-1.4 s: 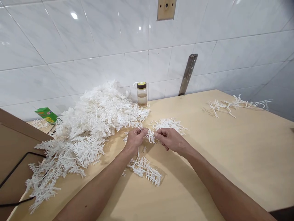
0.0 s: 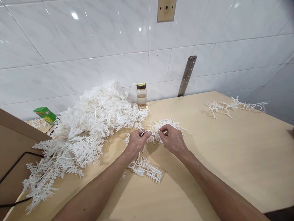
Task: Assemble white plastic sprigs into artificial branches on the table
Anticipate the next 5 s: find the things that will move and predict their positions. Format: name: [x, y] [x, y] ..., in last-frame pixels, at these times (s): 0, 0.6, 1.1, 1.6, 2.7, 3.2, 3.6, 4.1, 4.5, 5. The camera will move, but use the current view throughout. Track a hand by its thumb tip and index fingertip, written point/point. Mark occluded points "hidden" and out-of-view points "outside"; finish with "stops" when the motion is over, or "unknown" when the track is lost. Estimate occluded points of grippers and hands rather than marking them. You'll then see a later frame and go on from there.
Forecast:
left hand: [152, 132]/[149, 136] [152, 133]/[151, 136] [153, 135]/[151, 137] [154, 134]/[150, 137] [155, 136]/[152, 140] [155, 136]/[153, 142] [154, 137]/[152, 140] [157, 139]/[152, 143] [158, 139]/[153, 143] [155, 136]/[152, 141]
right hand: [161, 132]/[161, 133] [156, 136]/[155, 139] [158, 138]/[156, 141] [156, 134]/[156, 139] [160, 130]/[161, 131] [156, 134]/[154, 137] [160, 132]/[158, 134] [155, 136]/[152, 137] [156, 136]/[153, 138] [162, 132]/[161, 134]

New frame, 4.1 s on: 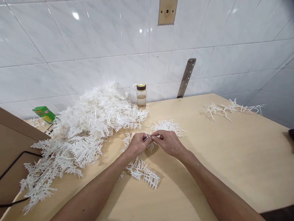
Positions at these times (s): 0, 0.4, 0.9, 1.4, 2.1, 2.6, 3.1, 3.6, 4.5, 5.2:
left hand: [156, 140]/[152, 144] [157, 140]/[153, 144] [155, 137]/[151, 142] [150, 131]/[147, 136] [154, 135]/[147, 141] [155, 138]/[148, 143] [153, 133]/[145, 139] [154, 135]/[149, 141] [153, 133]/[146, 141] [152, 135]/[146, 141]
right hand: [154, 137]/[151, 138] [156, 137]/[152, 139] [162, 133]/[160, 135] [153, 135]/[153, 138] [155, 135]/[154, 138] [160, 133]/[157, 134] [154, 134]/[154, 135] stops

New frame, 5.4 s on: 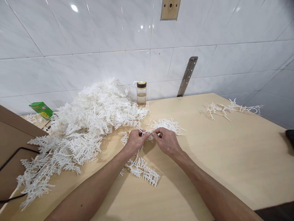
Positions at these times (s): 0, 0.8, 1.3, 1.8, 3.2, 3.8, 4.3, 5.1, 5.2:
left hand: [152, 133]/[147, 138] [149, 132]/[145, 139] [152, 133]/[148, 134] [151, 133]/[148, 136] [150, 131]/[147, 135] [150, 131]/[146, 137] [146, 128]/[141, 135] [149, 129]/[146, 135] [149, 129]/[145, 134]

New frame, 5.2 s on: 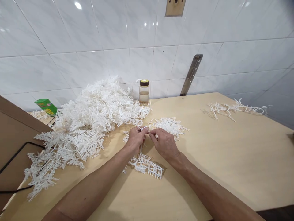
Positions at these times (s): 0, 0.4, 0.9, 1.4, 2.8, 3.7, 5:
white plastic branched sprig: [142, 153] [143, 154] [141, 152] [142, 153] [146, 150] [144, 148] [148, 146]
left hand: [151, 127]/[147, 133] [150, 127]/[145, 133] [153, 130]/[149, 134] [157, 136]/[155, 135] [148, 134]/[146, 134] [148, 129]/[148, 129] [148, 128]/[148, 130]
right hand: [151, 133]/[151, 136] [149, 137]/[148, 141] [166, 125]/[164, 123] [157, 128]/[158, 132] [153, 132]/[154, 131] [152, 134]/[152, 139] [154, 129]/[157, 134]

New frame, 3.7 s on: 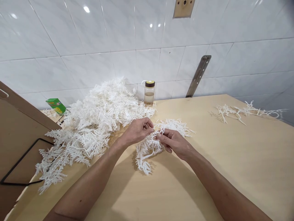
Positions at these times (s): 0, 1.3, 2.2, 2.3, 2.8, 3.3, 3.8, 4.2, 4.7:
white plastic branched sprig: [150, 149] [154, 147] [155, 151] [155, 151] [155, 150] [158, 155] [156, 159] stops
left hand: [154, 130]/[153, 130] [153, 129]/[154, 131] [156, 128]/[150, 130] [153, 125]/[148, 128] [151, 125]/[147, 131] [159, 129]/[152, 135] [160, 131]/[153, 138] [160, 134]/[152, 139] [159, 137]/[154, 140]
right hand: [158, 135]/[158, 140] [160, 130]/[162, 135] [159, 133]/[158, 129] [158, 133]/[158, 129] [167, 129]/[165, 125] [164, 128]/[162, 130] [160, 133]/[160, 136] [163, 135]/[160, 137] [165, 132]/[163, 135]

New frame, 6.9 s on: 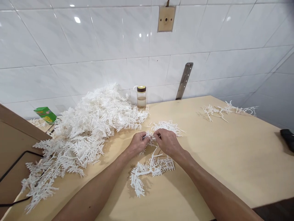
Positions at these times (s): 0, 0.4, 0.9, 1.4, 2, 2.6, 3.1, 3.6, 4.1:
right hand: [157, 134]/[156, 137] [159, 130]/[158, 129] [156, 137]/[154, 139] [156, 137]/[155, 139] [155, 132]/[154, 135] [155, 137]/[153, 139] [155, 139]/[154, 143] [161, 129]/[160, 127] [153, 138]/[152, 141]

